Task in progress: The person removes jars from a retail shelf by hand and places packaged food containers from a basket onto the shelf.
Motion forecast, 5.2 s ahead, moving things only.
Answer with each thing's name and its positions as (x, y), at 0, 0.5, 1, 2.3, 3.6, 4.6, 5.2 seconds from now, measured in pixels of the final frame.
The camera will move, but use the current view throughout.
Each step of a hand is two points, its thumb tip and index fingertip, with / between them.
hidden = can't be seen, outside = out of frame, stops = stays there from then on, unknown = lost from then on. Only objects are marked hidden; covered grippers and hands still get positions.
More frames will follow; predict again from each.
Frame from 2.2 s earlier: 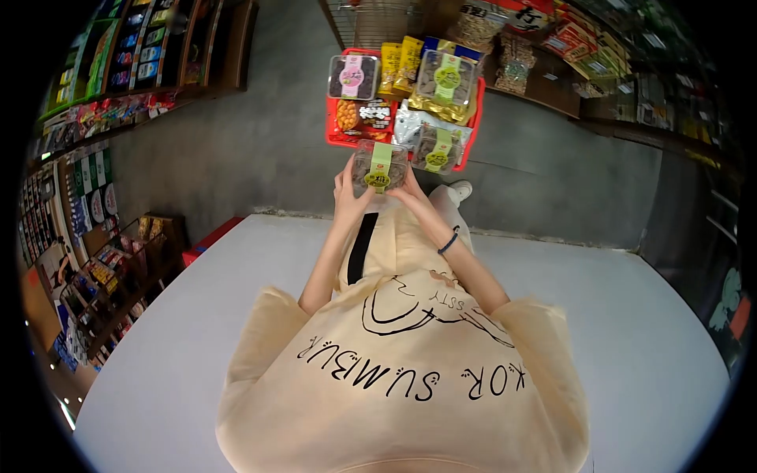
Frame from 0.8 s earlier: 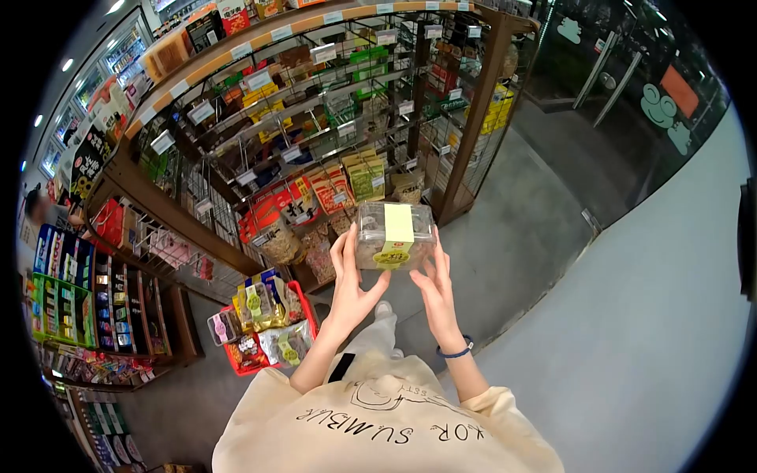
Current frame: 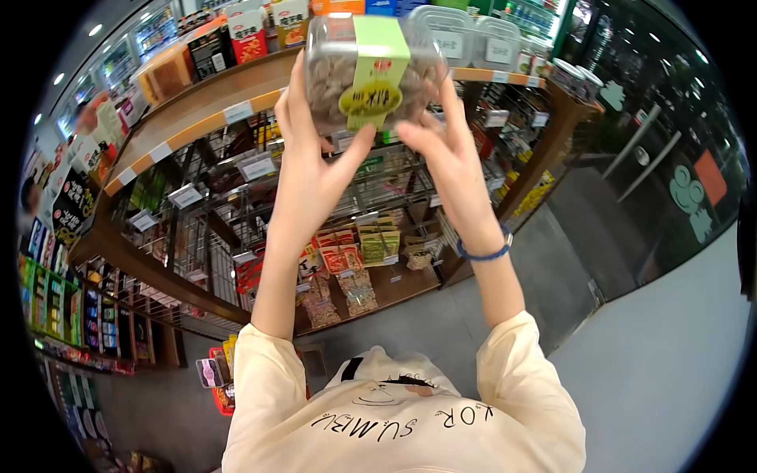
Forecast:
clear snack box with green label: (373, 73) (352, 7) (356, 25) (351, 24) hidden hidden hidden
left hand: (368, 132)/(303, 61) (325, 18)/outside (345, 36)/(299, 21) (339, 24)/(310, 33) (406, 383)/(385, 377) (267, 416)/(254, 408) (277, 419)/(261, 410)
right hand: (396, 133)/(443, 60) (343, 6)/outside (343, 15)/(355, 16) (337, 18)/(379, 19) (409, 350)/(393, 338) (288, 413)/(293, 403) (279, 418)/(286, 403)

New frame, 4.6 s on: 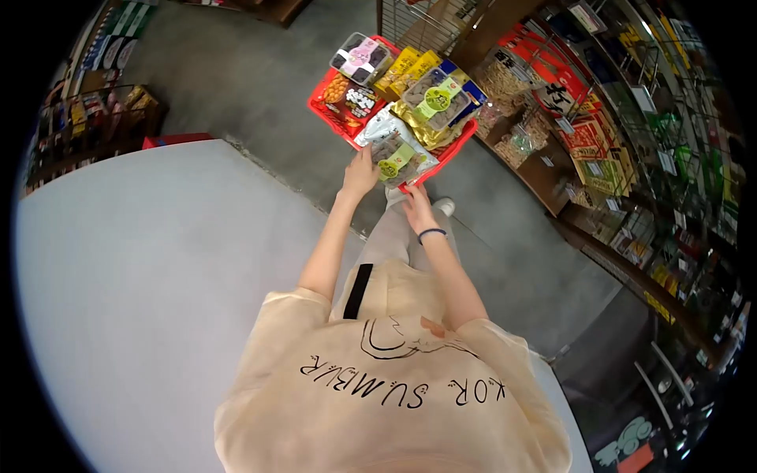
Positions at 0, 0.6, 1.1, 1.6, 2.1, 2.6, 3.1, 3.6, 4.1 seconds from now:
clear snack box with green label: (395, 160) (410, 168) (476, 247) (687, 382) hidden hidden hidden hidden hidden
left hand: (376, 164)/(368, 141) (387, 179)/(379, 153) (437, 245)/(426, 210) (650, 346)/(688, 328) unknown
right hand: (405, 186)/(412, 177) (398, 188)/(415, 175) (456, 245)/(472, 234) (652, 346)/(679, 343) unknown

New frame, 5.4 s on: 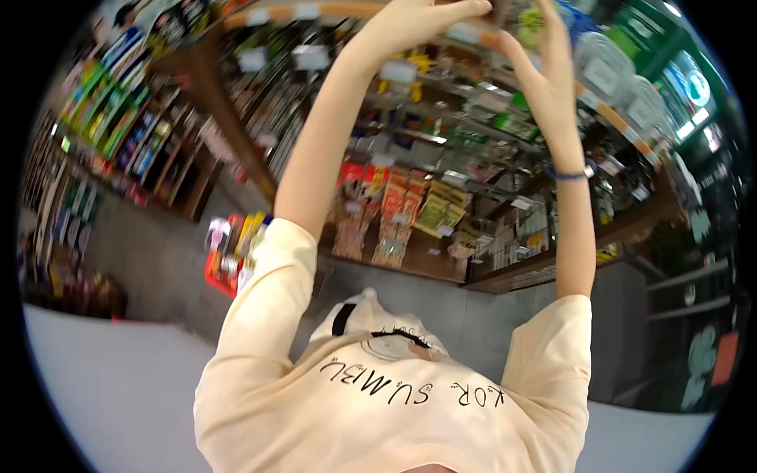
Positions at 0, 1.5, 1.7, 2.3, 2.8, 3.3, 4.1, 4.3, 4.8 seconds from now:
clear snack box with green label: (263, 244) (263, 244) (263, 244) (264, 243) (268, 243) (261, 266) (294, 300) (315, 299) (381, 300)
left hand: (483, 3)/outside (275, 344)/(270, 327) (245, 328)/(240, 312) (246, 242)/(241, 236) (256, 243)/(255, 238) (245, 271)/(238, 257) (278, 313)/(265, 292) (302, 314)/(286, 290) (366, 328)/(346, 286)
right hand: (492, 36)/outside (342, 306)/(350, 292) (267, 291)/(273, 272) (270, 259)/(278, 254) (260, 244)/(267, 240) (247, 276)/(268, 264) (288, 318)/(309, 300) (310, 320)/(332, 299) (377, 336)/(415, 311)

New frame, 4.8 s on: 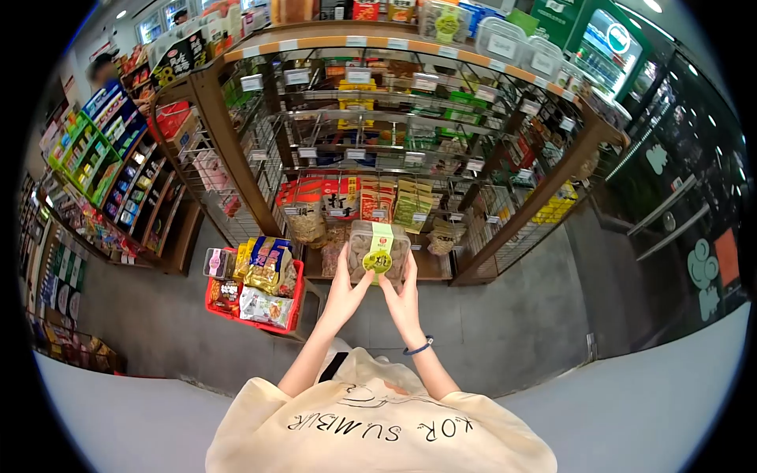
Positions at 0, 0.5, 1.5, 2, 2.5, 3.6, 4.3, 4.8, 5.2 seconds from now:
clear snack box with green label: (378, 252) (437, 161) (456, 10) (445, 18) (451, 28) stops
left hand: (371, 272)/(347, 244) (424, 185)/(401, 145) (454, 5)/outside (450, 23)/(417, 4) (451, 33)/(417, 11) (381, 300)/(374, 298) (310, 433)/(305, 432) (298, 434)/(301, 435) (264, 415)/(266, 418)
right hand: (381, 277)/(409, 250) (439, 196)/(477, 162) (460, 18)/outside (456, 24)/(470, 2) (478, 24)/(489, 6) (443, 287)/(439, 283) (421, 322)/(419, 325) (302, 350)/(302, 342) (327, 342)/(338, 338)

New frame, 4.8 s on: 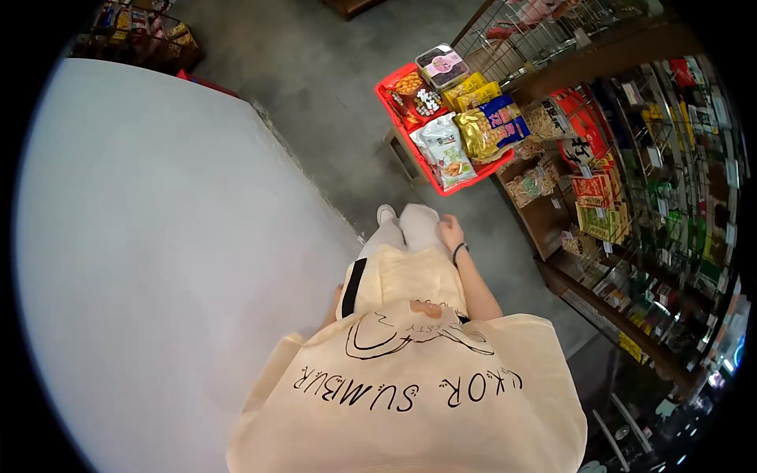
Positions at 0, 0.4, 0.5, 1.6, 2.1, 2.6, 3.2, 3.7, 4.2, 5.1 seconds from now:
clear box of dark fruit with pink label: (442, 66) (442, 66) (442, 66) (444, 71) (446, 64) (424, 88) (496, 207) (510, 318) (582, 323) hidden
left hand: (349, 278)/(347, 276) (335, 237)/(332, 237) (332, 219)/(329, 220) (441, 60)/(427, 60) (442, 61)/(437, 63) (415, 85)/(412, 74) (484, 214)/(503, 184) (496, 324)/(524, 284) (566, 333)/(597, 294) unknown
right hand: (437, 223)/(441, 213) (456, 231)/(463, 232) (453, 229)/(460, 231) (450, 74)/(465, 89) (444, 65)/(456, 74) (412, 93)/(433, 103) (476, 215)/(494, 227) (490, 318)/(502, 333) (565, 334)/(575, 344) unknown

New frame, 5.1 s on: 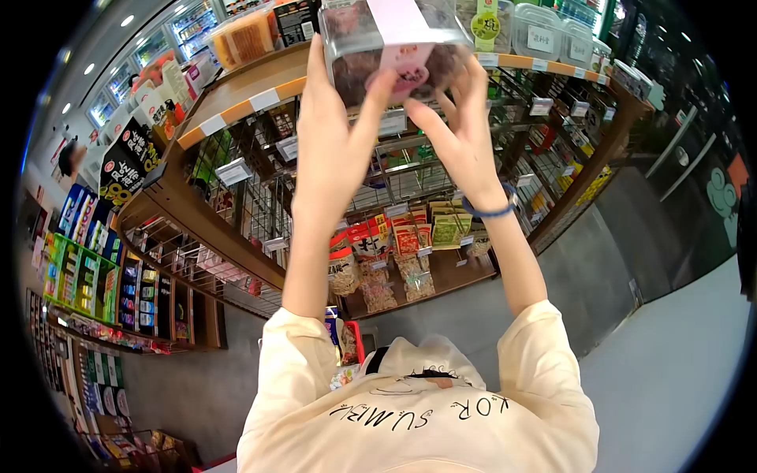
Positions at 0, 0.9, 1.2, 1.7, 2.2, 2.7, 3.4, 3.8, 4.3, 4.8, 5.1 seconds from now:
clear box of dark fruit with pink label: (396, 50) (385, 16) (386, 17) (382, 16) (386, 13) (386, 13) hidden hidden hidden hidden hidden
clear box of dark fruit with pink label: (271, 349) (271, 349) (271, 349) (271, 349) (271, 349) (271, 349) (271, 349) (271, 349) (272, 349) (270, 347) (252, 346)
left hand: (390, 81)/(324, 47) (386, 26)/(361, 30) (381, 34)/(351, 39) (378, 33)/(352, 34) (327, 25)/(312, 2) (402, 348)/(405, 351) (337, 396)/(328, 394) (278, 395)/(275, 391) (267, 352)/(259, 349) (262, 346)/(259, 345) (251, 353)/(242, 349)
right hand: (410, 106)/(456, 43) (388, 9)/(403, 11) (380, 13)/(387, 19) (375, 11)/(386, 10) (417, 33)/(387, 16) (421, 322)/(404, 310) (380, 375)/(371, 362) (301, 399)/(302, 388) (274, 354)/(287, 342) (268, 354)/(275, 344) (252, 356)/(265, 338)

